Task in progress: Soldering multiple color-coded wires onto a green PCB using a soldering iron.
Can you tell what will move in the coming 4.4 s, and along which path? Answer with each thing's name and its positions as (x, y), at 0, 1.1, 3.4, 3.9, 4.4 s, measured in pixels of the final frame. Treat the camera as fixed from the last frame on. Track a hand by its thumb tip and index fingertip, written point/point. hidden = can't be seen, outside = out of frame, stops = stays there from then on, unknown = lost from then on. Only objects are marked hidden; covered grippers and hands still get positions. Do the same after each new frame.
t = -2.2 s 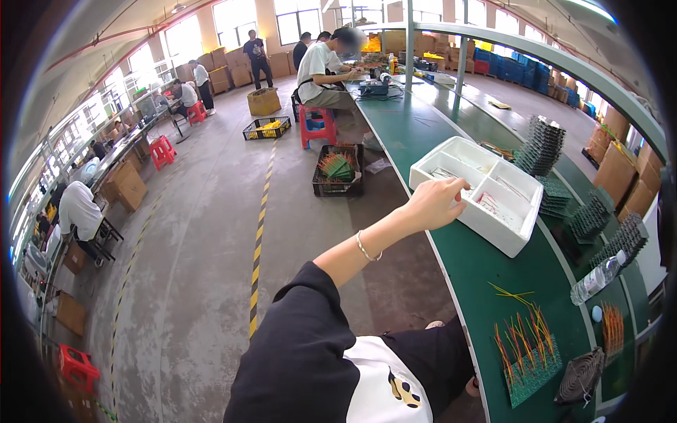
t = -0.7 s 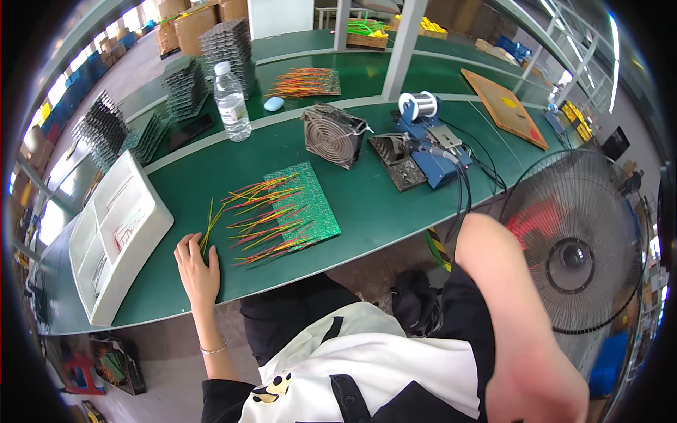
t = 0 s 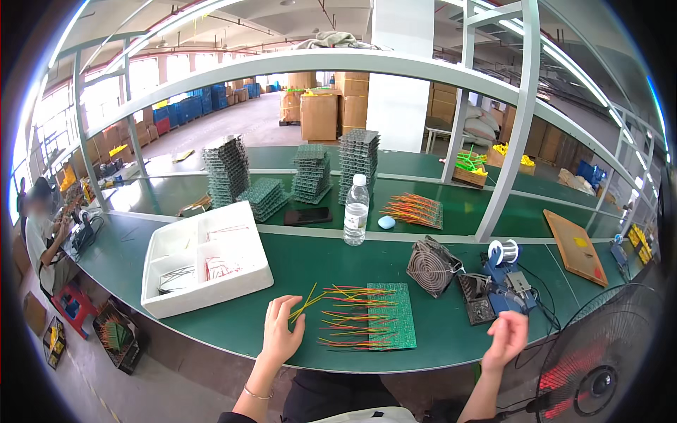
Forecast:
round thin-framed eyeglasses: hidden hidden (293, 304) (284, 312) (227, 346)
left hand: (302, 317)/(299, 300) (258, 309)/(263, 297) (239, 320)/(245, 320) (236, 326)/(236, 326) (194, 360)/(192, 359)
right hand: (507, 319)/(505, 315) (363, 45)/(360, 46) unknown

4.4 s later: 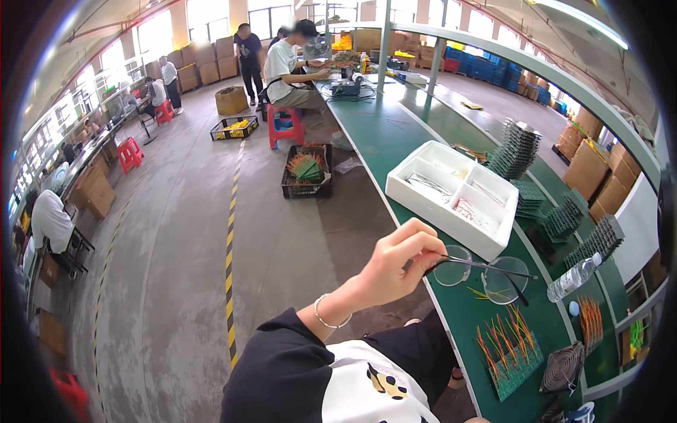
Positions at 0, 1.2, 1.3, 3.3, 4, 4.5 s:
round thin-framed eyeglasses: (479, 272) (436, 301) (446, 293) hidden hidden hidden
left hand: (439, 254)/(444, 252) (394, 280)/(401, 279) (394, 272)/(396, 271) outside (482, 302)/(496, 291) (480, 300)/(489, 292)
right hand: outside (481, 320)/(486, 316) (500, 312)/(506, 310) unknown

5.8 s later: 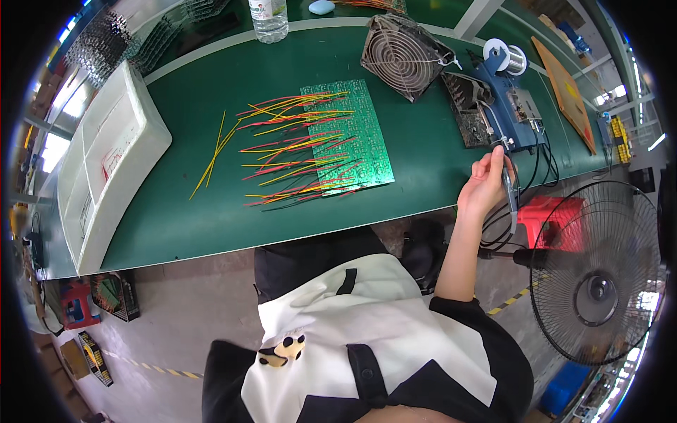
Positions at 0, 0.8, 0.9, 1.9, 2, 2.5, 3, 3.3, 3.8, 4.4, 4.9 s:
soldering iron with solder feed tube: (504, 164) (503, 150) (503, 151) (503, 149) (504, 153) (497, 151) (483, 153) (478, 152) (443, 145) (434, 152) (429, 151)
yellow wire: (216, 148) (216, 148) (216, 148) (216, 148) (216, 148) (216, 148) (216, 148) (225, 126) (283, 115) (290, 122) (296, 123)
left hand: (266, 317)/(263, 317) (275, 332)/(273, 330) (276, 333)/(275, 332) (158, 216)/(172, 234) (230, 286)/(242, 294) (236, 314)/(241, 317) (206, 129)/(197, 131) (217, 133)/(210, 133) (318, 131)/(324, 123) (326, 141)/(333, 133) (326, 138)/(332, 131)
right hand: (501, 147)/(500, 158) (502, 148)/(501, 158) (502, 148)/(501, 159) (501, 149)/(500, 150) (501, 151)/(501, 152) (498, 148)/(496, 150) (472, 151)/(483, 145) (470, 152)/(479, 145) (445, 146)/(445, 145) (435, 155)/(438, 145) (433, 152)/(434, 147)

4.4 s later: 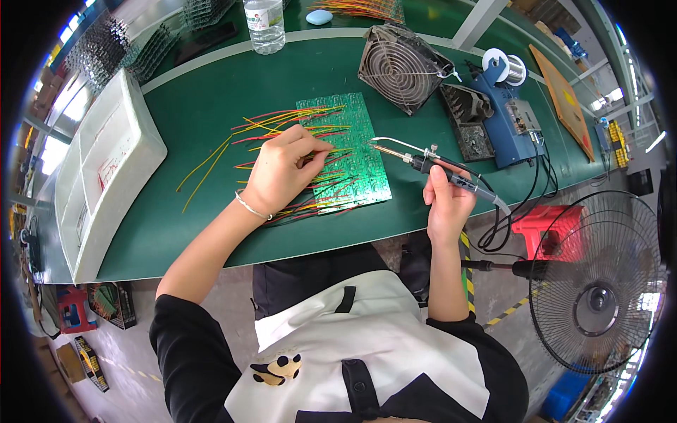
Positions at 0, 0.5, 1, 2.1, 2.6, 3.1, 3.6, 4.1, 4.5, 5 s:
soldering iron with solder feed tube: (432, 167) (427, 166) hidden (426, 168) (425, 167) (432, 170) (443, 164) (439, 165) (440, 171) (435, 188)
yellow wire: (286, 135) (292, 136) (296, 139) (300, 139) (300, 140) (300, 140) (294, 132) stops
yellow wire: (205, 177) (205, 177) (205, 177) (205, 177) (205, 177) (205, 177) (205, 177) (207, 176) (298, 183) (308, 181)
left hand: (322, 155)/(329, 148) (322, 152)/(328, 145) (324, 154)/(330, 145) (324, 154)/(332, 145) (325, 153)/(333, 146) (326, 154)/(333, 147) (211, 165)/(204, 164) (204, 177)/(198, 184) (308, 181)/(313, 175) (316, 183)/(320, 179)

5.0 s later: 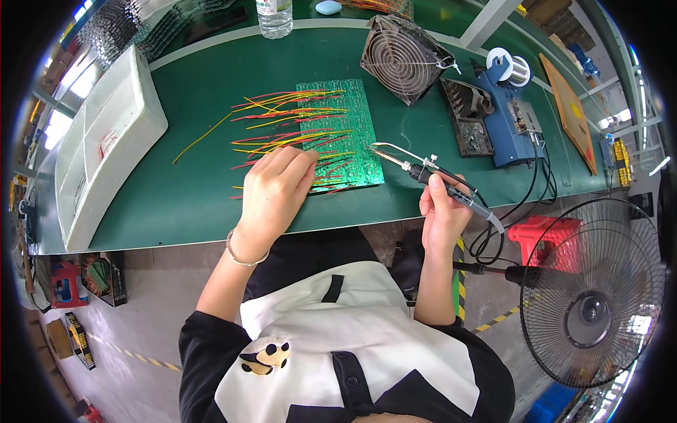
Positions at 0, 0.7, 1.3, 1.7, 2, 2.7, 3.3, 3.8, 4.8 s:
soldering iron with solder feed tube: (428, 178) (423, 181) (423, 181) (433, 181) (466, 167) (448, 153) (455, 156) (450, 157) (430, 179)
green PCB with colored wires: (340, 133) (340, 133) (340, 133) (340, 133) (337, 132) (337, 107) stops
yellow wire: (294, 113) (294, 113) (294, 113) (294, 113) (289, 111) (292, 89) (297, 88) stops
yellow wire: (298, 157) (317, 158) (319, 159) (319, 159) (282, 157) (285, 125) (291, 127) stops
yellow wire: (202, 136) (202, 136) (202, 136) (202, 136) (202, 136) (202, 136) (205, 126) (298, 157) (336, 147)
left hand: (308, 164)/(313, 159) (309, 167)/(313, 162) (310, 166)/(314, 160) (310, 167)/(314, 160) (328, 185)/(321, 170) (320, 149)/(319, 136) (201, 125)/(197, 125) (326, 166)/(328, 155) (329, 150)/(330, 146)
right hand: (432, 177)/(434, 173) (428, 179)/(431, 176) (429, 180)/(432, 177) (439, 179)/(440, 176) (470, 166)/(466, 164) (453, 153)/(451, 153) (454, 155)/(453, 151) (450, 158)/(449, 158) (432, 180)/(437, 180)

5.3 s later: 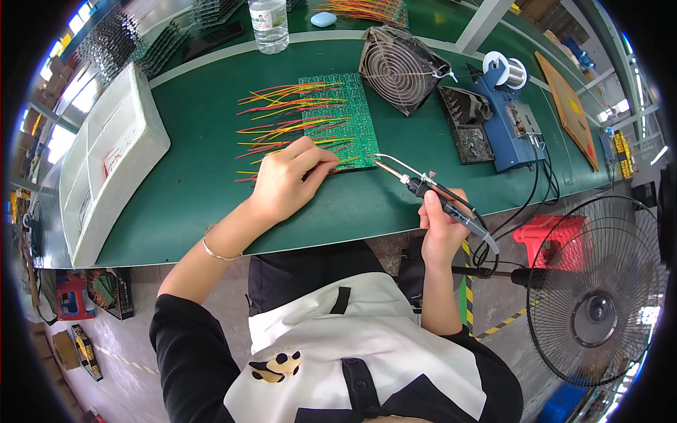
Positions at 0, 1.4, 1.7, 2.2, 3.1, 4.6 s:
soldering iron with solder feed tube: (426, 191) (422, 193) (429, 190) (440, 185) (468, 165) (467, 169)
left hand: (330, 165)/(329, 162) (329, 164)/(330, 161) (329, 163)/(330, 160) (330, 165)/(330, 162) (322, 192)/(317, 189) (126, 111)/(124, 111)

